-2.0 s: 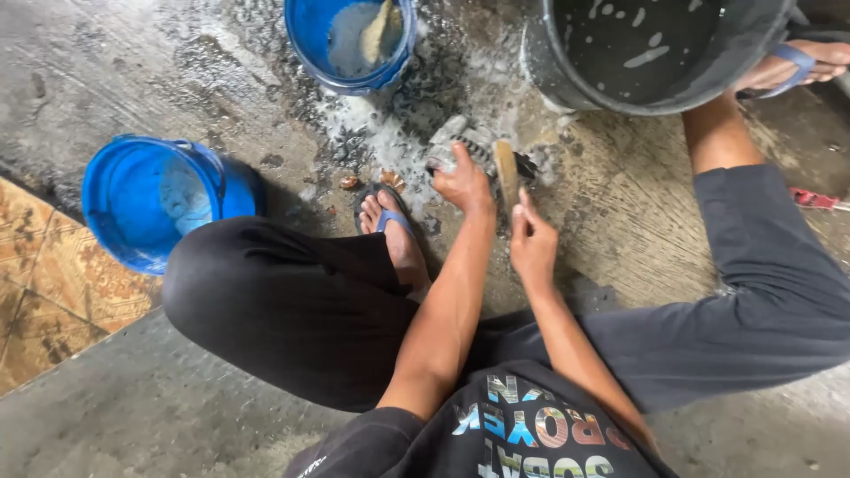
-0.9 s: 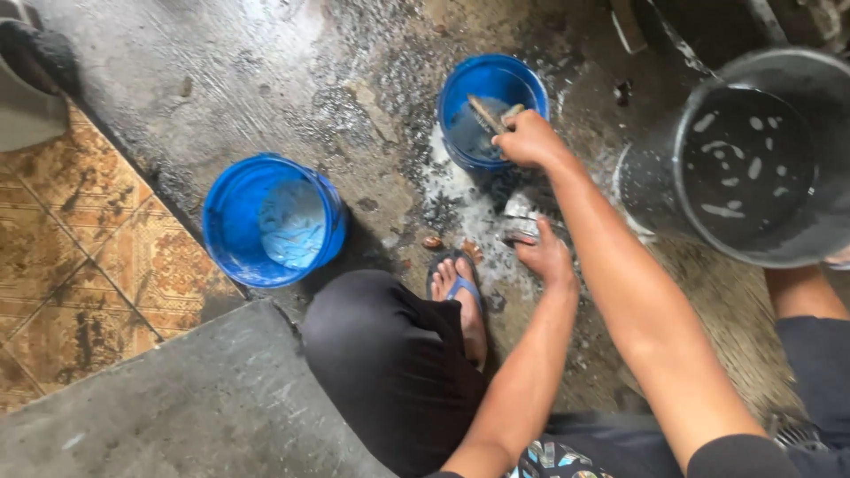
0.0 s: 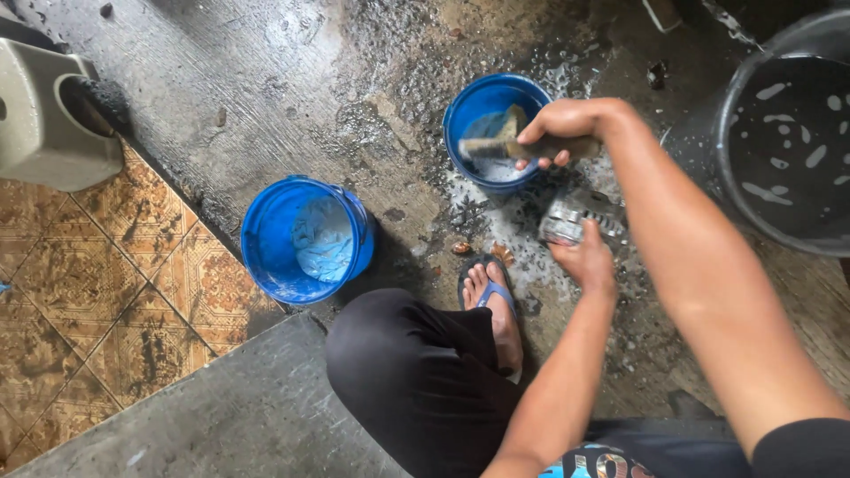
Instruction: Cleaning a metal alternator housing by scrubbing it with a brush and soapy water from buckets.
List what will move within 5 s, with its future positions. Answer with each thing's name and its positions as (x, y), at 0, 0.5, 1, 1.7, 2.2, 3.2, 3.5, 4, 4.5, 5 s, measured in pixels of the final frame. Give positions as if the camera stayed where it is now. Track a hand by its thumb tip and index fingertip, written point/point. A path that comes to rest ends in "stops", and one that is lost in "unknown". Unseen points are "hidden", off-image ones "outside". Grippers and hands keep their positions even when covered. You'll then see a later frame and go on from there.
wooden-handled scrub brush: (518, 147) (636, 225) (642, 222) (632, 215) (652, 228) (510, 140) (518, 162) (653, 197) (627, 217) (625, 233)
metal alternator housing: (579, 219) (560, 194) (566, 209) (561, 206) (558, 203) (558, 203) (558, 203) (558, 203) (559, 199) (553, 198)
small blue bucket with sponge: (498, 131) (498, 131) (498, 131) (498, 131) (498, 131) (510, 120) (504, 124) (487, 133) stops
left hand: (596, 216)/(569, 217) (558, 204)/(546, 207) (579, 203)/(552, 214) (580, 196)/(553, 208) (544, 178)/(500, 212) (523, 177)/(497, 174) (521, 174)/(492, 177) (524, 189)/(497, 215) (592, 196)/(570, 207) (586, 206)/(563, 213)
right hand: (526, 140)/(528, 155) (648, 257)/(638, 244) (631, 251)/(644, 229) (618, 248)/(635, 227) (644, 265)/(661, 241) (514, 161)/(522, 160) (505, 153)/(508, 153) (670, 224)/(647, 221) (621, 253)/(621, 235) (623, 261)/(630, 240)

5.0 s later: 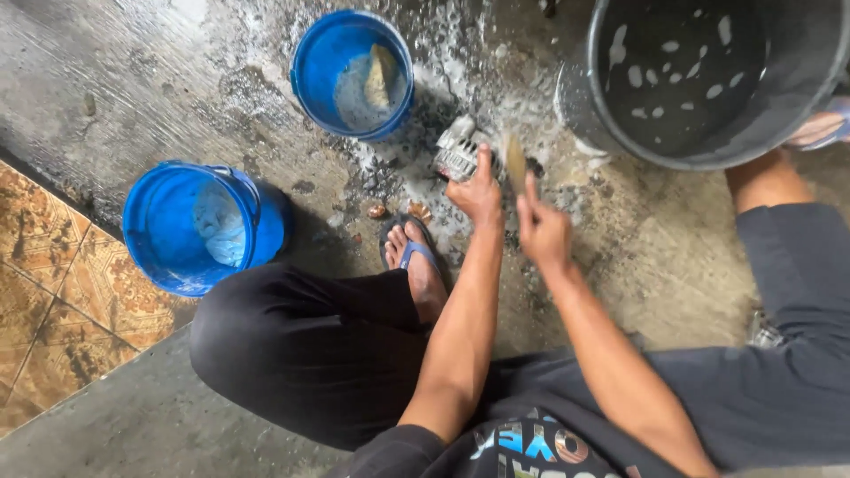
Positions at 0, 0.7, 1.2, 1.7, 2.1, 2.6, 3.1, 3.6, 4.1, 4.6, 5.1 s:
wooden-handled scrub brush: (518, 170) (514, 188) (523, 154) (521, 153) (517, 149) (527, 156) (533, 136) (556, 182) (520, 149) (554, 164) (540, 160)
metal alternator housing: (467, 151) (471, 153) (473, 155) (475, 151) (470, 142) (469, 148) (470, 143) (470, 147) (461, 152) (469, 147) (491, 166)
left hand: (487, 151)/(470, 163) (474, 146)/(470, 161) (473, 147)/(468, 162) (475, 140)/(472, 159) (473, 136)/(470, 157) (481, 133)/(453, 153) (481, 140)/(460, 151) (482, 137)/(455, 152) (479, 139)/(453, 154) (482, 137)/(449, 162) (374, 109)/(364, 126)
right hand: (521, 198)/(524, 176) (516, 222)/(519, 202) (524, 183)/(531, 160) (515, 189)/(526, 164) (516, 187)/(522, 165) (530, 183)/(539, 161) (537, 167)/(545, 141) (557, 204)/(566, 181) (521, 176)/(530, 155) (561, 174)/(545, 192) (559, 186)/(517, 158)

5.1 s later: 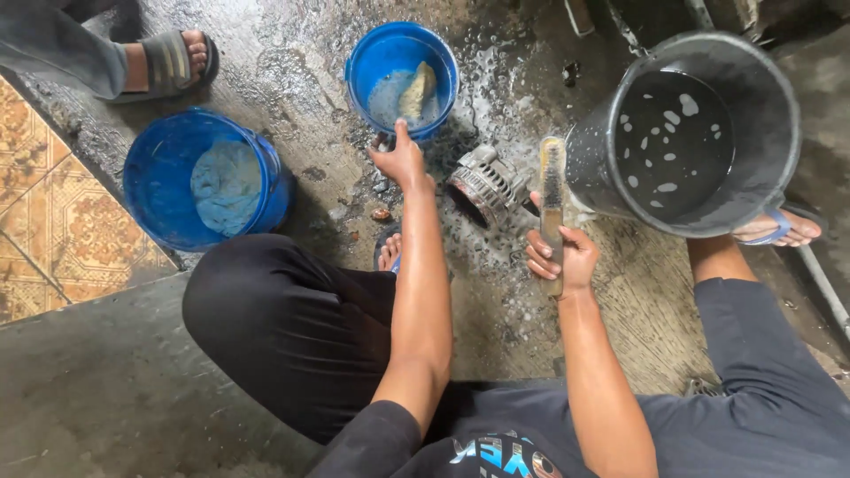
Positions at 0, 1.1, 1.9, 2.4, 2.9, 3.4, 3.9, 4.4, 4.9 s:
wooden-handled scrub brush: (551, 202) (479, 117) (479, 147) (574, 200) (555, 223) (544, 210) (547, 207) (528, 181) (529, 174)
metal alternator housing: (486, 186) (486, 186) (486, 186) (486, 186) (506, 195) (476, 178) (475, 173) stops
small blue bucket with sponge: (402, 81) (459, 84) (463, 87) (413, 87) (406, 86) stops
left hand: (402, 119)/(385, 132) (456, 142)/(418, 139) (457, 152)/(424, 139) (419, 134)/(401, 138) (532, 207)/(512, 218) (483, 172)/(450, 188) (483, 165)/(477, 177) (489, 173)/(479, 184) (496, 172)/(484, 180)
right hand: (563, 229)/(530, 195) (498, 139)/(494, 132) (475, 144)/(472, 129) (584, 209)/(571, 196) (565, 227)/(550, 230) (553, 225)/(554, 223) (544, 226)/(559, 217) (524, 200)/(539, 191) (522, 197)/(538, 192)

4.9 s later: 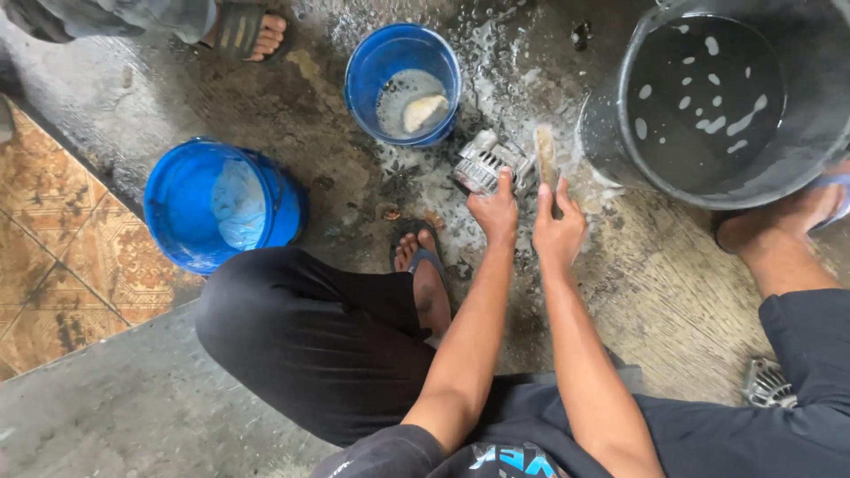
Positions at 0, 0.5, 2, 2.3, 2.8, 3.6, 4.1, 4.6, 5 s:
wooden-handled scrub brush: (546, 163) (546, 176) (544, 176) (541, 175) (540, 208) (540, 213) (554, 167) (546, 189) (547, 196)
metal alternator housing: (493, 165) (490, 170) (485, 167) (485, 166) (498, 169) (499, 177) stops
right hand: (541, 189)/(559, 181) (543, 196)/(558, 189) (543, 201)/(556, 199) (541, 202)/(553, 201) (534, 239)/(546, 222) (529, 240)/(543, 227) (548, 189)/(560, 179) (537, 212)/(550, 203) (535, 221)/(549, 210)

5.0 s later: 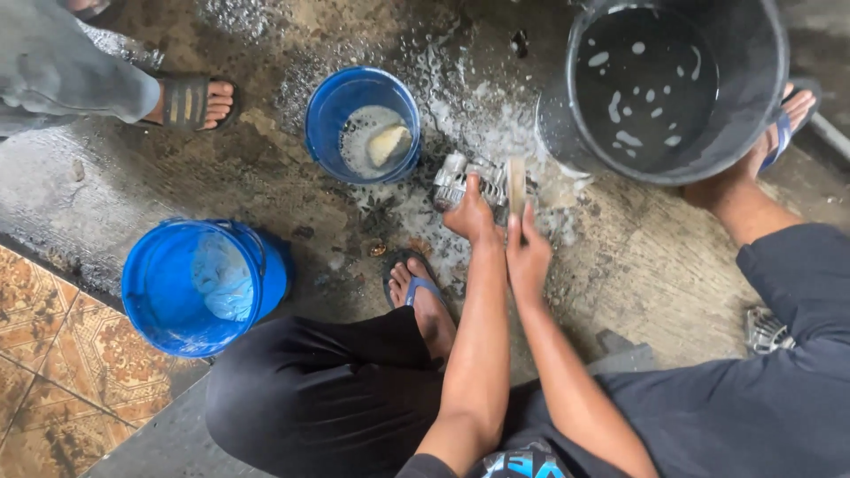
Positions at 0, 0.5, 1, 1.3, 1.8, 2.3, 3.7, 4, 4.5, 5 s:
wooden-handled scrub brush: (517, 194) (515, 199) (527, 180) (537, 167) (533, 162) (533, 168) (539, 174) stops
left hand: (474, 174)/(465, 192) (472, 174)/(463, 191) (474, 183)/(467, 199) (474, 180)/(467, 184) (479, 170)/(471, 191) (504, 182)/(480, 200) (504, 193)/(496, 190) stops
right hand: (511, 221)/(522, 207) (514, 227)/(523, 212) (530, 204)/(540, 191) (537, 195)/(547, 181) (533, 187)/(542, 175) (534, 191)/(535, 186) (542, 191)/(535, 187) stops

